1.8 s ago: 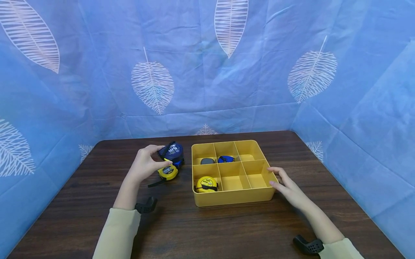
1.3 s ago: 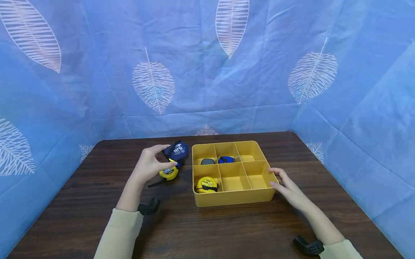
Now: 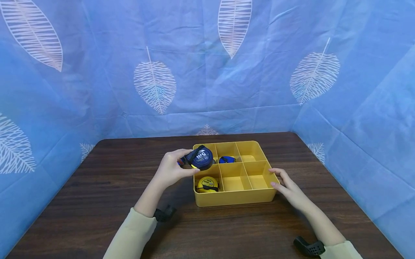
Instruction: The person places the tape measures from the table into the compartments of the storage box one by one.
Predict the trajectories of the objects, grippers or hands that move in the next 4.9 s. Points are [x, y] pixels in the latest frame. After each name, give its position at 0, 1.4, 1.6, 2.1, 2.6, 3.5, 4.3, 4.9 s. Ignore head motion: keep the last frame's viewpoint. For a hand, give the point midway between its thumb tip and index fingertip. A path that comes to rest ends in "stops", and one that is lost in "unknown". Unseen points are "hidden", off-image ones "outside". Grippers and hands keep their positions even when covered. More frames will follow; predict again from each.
navy blue 5m tape measure: [201, 158] [226, 169] [229, 170] [235, 171] [236, 172] [237, 175] [237, 178] [238, 183]
left hand: [202, 161] [227, 172] [229, 173] [236, 173] [237, 173] [238, 174] [239, 177] [239, 182]

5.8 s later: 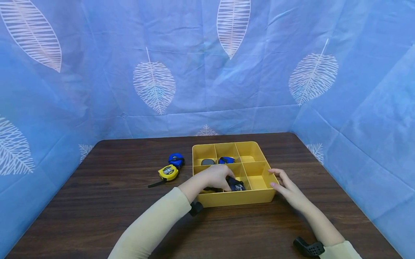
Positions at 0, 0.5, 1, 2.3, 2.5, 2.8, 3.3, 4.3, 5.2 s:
left hand: [238, 184] [240, 184] [241, 183] [242, 176] [241, 174] [239, 170] [237, 166] [226, 165] [209, 165]

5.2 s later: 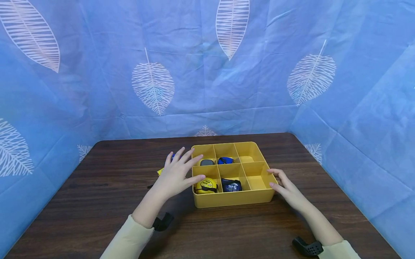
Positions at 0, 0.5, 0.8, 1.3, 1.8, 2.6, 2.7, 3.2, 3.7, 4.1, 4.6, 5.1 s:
yellow tape measure with silver label: [160, 172] [160, 172] [160, 172] [160, 172] [160, 172] [160, 172] [160, 172] [160, 172] [170, 173] stops
left hand: [209, 165] [199, 165] [193, 164] [186, 163] [177, 164] [170, 167] [170, 168] [171, 170] [173, 172] stops

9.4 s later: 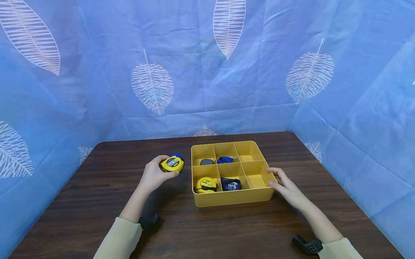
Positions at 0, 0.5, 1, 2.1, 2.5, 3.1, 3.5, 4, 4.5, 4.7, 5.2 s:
yellow tape measure with silver label: [172, 164] [176, 164] [180, 163] [190, 158] [193, 155] [201, 153] [209, 152] [216, 144] [221, 140] [224, 138] [232, 138]
left hand: [178, 165] [182, 165] [186, 164] [196, 159] [199, 157] [207, 154] [215, 154] [222, 144] [228, 141] [230, 139] [239, 139]

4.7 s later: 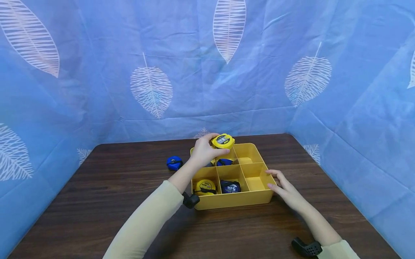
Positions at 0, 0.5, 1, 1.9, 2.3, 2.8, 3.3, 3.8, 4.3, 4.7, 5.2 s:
yellow tape measure with silver label: [223, 141] [232, 141] [237, 139] [243, 137] [246, 136] [248, 139] [247, 141] [247, 144] [247, 148] [249, 151] [249, 151]
left hand: [230, 142] [238, 142] [243, 139] [250, 139] [253, 138] [254, 140] [253, 142] [253, 144] [252, 148] [254, 151] [254, 151]

